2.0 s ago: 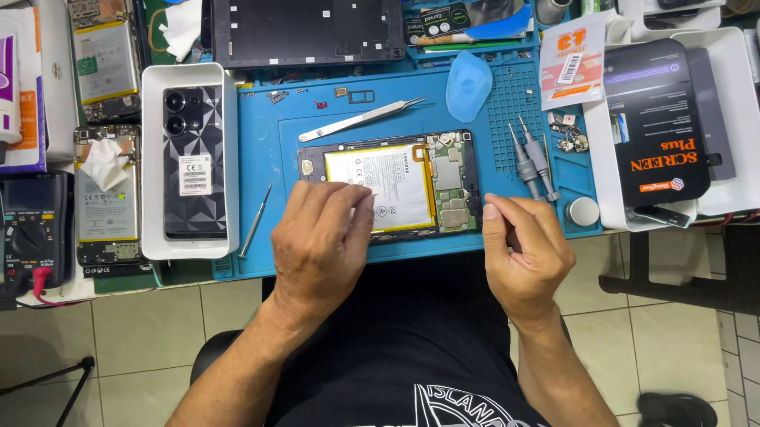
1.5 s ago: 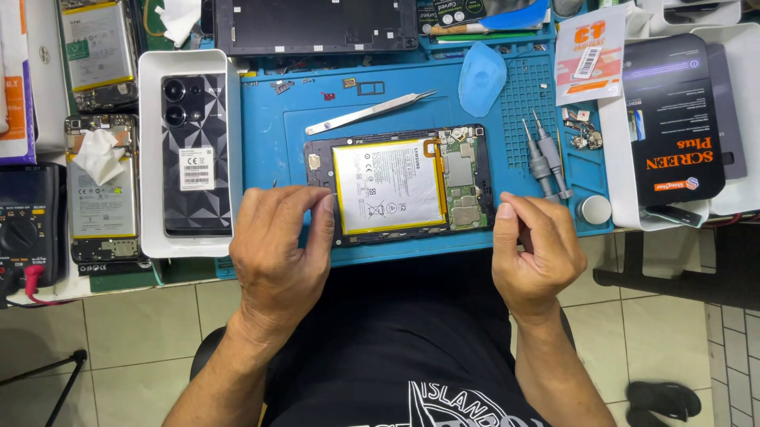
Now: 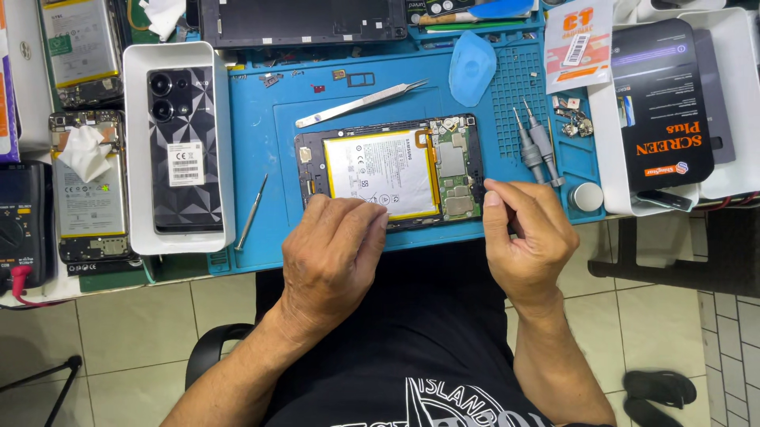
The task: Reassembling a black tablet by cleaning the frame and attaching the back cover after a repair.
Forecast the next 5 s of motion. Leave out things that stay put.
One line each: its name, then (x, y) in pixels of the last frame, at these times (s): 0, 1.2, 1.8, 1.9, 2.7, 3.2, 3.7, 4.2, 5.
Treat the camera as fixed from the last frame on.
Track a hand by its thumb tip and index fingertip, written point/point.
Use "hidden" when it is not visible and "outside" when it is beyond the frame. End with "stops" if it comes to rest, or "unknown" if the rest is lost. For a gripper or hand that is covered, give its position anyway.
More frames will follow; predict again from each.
left hand: (384, 212)/(382, 208) (448, 185)/(443, 187) (451, 186)/(446, 188) (449, 186)/(445, 188) (439, 182)/(439, 181) (439, 159)/(438, 160) (439, 135)/(432, 133) (439, 136)/(435, 135) (431, 125)/(430, 124)
right hand: (496, 189)/(487, 184) (504, 188)/(497, 185) (506, 189)/(498, 184) (506, 189)/(498, 184) (504, 187)/(495, 183) (503, 189)/(494, 182) (505, 189)/(499, 184) stops

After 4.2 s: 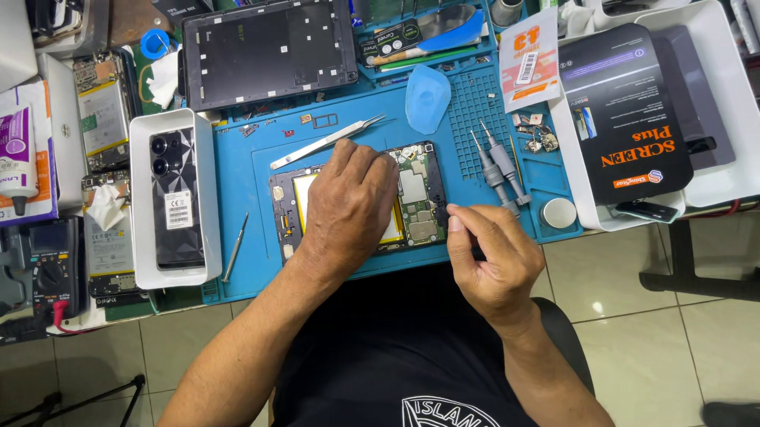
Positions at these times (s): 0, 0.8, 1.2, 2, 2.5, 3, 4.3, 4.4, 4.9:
left hand: (392, 166)/(388, 166) (382, 157)/(382, 156) (382, 161)/(384, 157) (383, 166)/(384, 163) (387, 171)/(387, 165) (384, 176)/(389, 168) (414, 202)/(395, 166) (412, 203)/(389, 163) (321, 222)/(288, 189)
right hand: (456, 212)/(447, 210) (457, 214)/(450, 212) (456, 214)/(449, 212) (455, 212)/(448, 210) (455, 212)/(448, 210) (455, 212)/(448, 208) (454, 211)/(445, 207) (455, 212)/(446, 208) (434, 207)/(436, 181)

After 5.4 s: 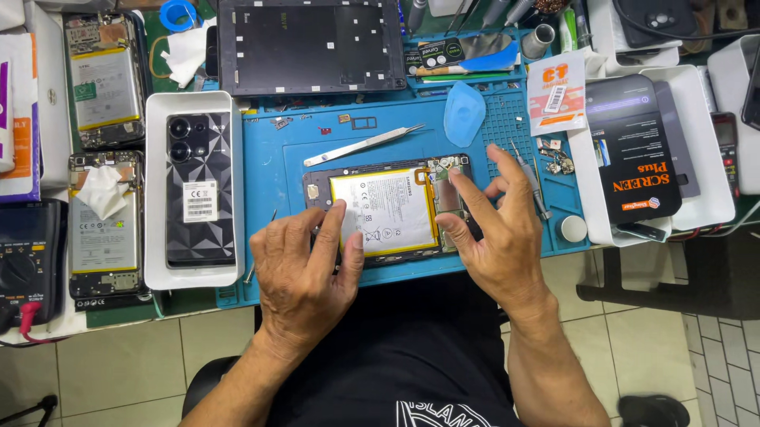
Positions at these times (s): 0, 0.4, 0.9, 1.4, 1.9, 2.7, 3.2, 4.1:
left hand: (356, 232)/(337, 206) (382, 246)/(347, 187) (377, 245)/(335, 196) (375, 243)/(336, 207) (371, 246)/(335, 208) (330, 271)/(326, 243) (345, 282)/(323, 255) (367, 274)/(316, 248)
right hand: (442, 215)/(457, 171) (478, 196)/(482, 167) (493, 200)/(489, 174) (432, 248)/(430, 177) (425, 244)/(429, 175) (505, 219)/(516, 191) (486, 233)/(499, 193) (505, 218)/(502, 194)

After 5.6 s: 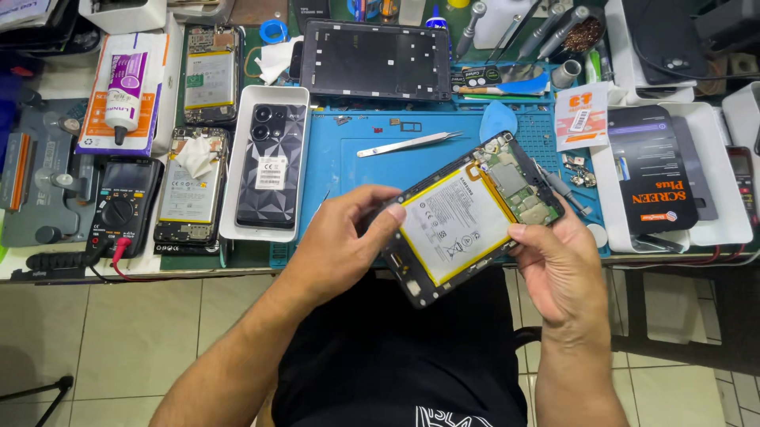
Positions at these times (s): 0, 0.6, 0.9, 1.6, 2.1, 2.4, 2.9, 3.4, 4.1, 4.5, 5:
opened tablet with exposed battery: (465, 219) (474, 225) (474, 218) (466, 215) (488, 163) stops
black tablet back cover: (376, 61) (376, 61) (385, 60) (400, 79) (416, 162) (419, 198) (444, 228) (463, 237) (454, 241) stops
crumpled white tissue: (196, 155) (196, 155) (196, 155) (196, 155) (196, 155) (196, 155) (196, 155) (199, 149) (416, 199) (421, 194) (429, 201)
left hand: (405, 208)/(402, 184) (403, 189)/(397, 190) (367, 87)/(354, 104) (399, 116)/(385, 131) (435, 220)/(421, 232) (454, 259)/(440, 265) (337, 209)/(301, 230) (188, 179)/(185, 167) (412, 174)/(409, 177) (420, 172)/(423, 175) (435, 165)/(432, 160)
right hand: (507, 221)/(530, 179) (501, 211)/(509, 185) (502, 220)/(510, 193) (500, 226)/(492, 227) (502, 245)/(482, 229) (468, 210)/(465, 211) (471, 187)/(465, 167) (467, 194)/(464, 166) (461, 205)/(479, 168) (465, 183)/(472, 158) (444, 185)/(447, 181)

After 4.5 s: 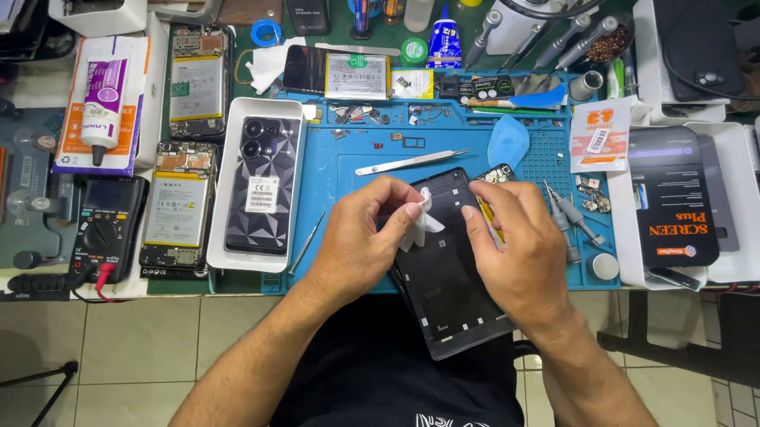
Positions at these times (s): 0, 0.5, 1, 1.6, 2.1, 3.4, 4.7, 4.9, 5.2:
crumpled white tissue: (420, 221) (428, 230) (439, 211) (432, 238) (434, 226) (443, 232) (392, 202) (403, 192) (409, 193)
left hand: (419, 204)/(422, 207) (435, 201)/(432, 193) (445, 231)/(452, 201) (452, 245)/(451, 238) (448, 238)/(444, 234) (455, 253)/(455, 242) (394, 205)/(394, 206) (403, 197)/(402, 197) (410, 198)/(414, 196)
right hand: (467, 213)/(476, 188) (444, 222)/(447, 218) (454, 216)/(455, 217) (452, 248)/(455, 232) (455, 237)/(456, 235) (460, 232)/(460, 233) (488, 225)/(496, 235) (488, 222)/(495, 234) (482, 224)/(467, 210)

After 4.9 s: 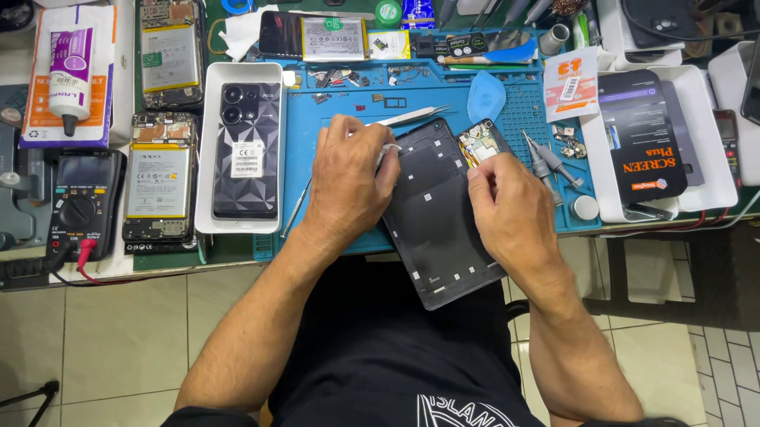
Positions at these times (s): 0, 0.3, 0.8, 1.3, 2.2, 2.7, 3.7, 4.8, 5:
black tablet back cover: (437, 213) (444, 220) (455, 260) (435, 268) (436, 289) (434, 289) (435, 292) (426, 253) (433, 256)
crumpled white tissue: (388, 152) (394, 148) (414, 182) (404, 193) hidden hidden hidden hidden hidden
left hand: (389, 150)/(388, 148) (396, 148)/(400, 144) (418, 183)/(424, 178) (407, 191)/(408, 186) (429, 187)/(430, 209) (412, 201)/(421, 215) (419, 198)/(414, 208) (442, 170)/(445, 166) (429, 170)/(434, 169)
right hand: (473, 170)/(481, 182) (468, 168)/(453, 157) (499, 195)/(440, 169) (442, 236)/(430, 188) (433, 251)/(436, 183) (428, 250)/(432, 185) (425, 256)/(425, 191) (472, 213)/(486, 195) (547, 184)/(555, 179)

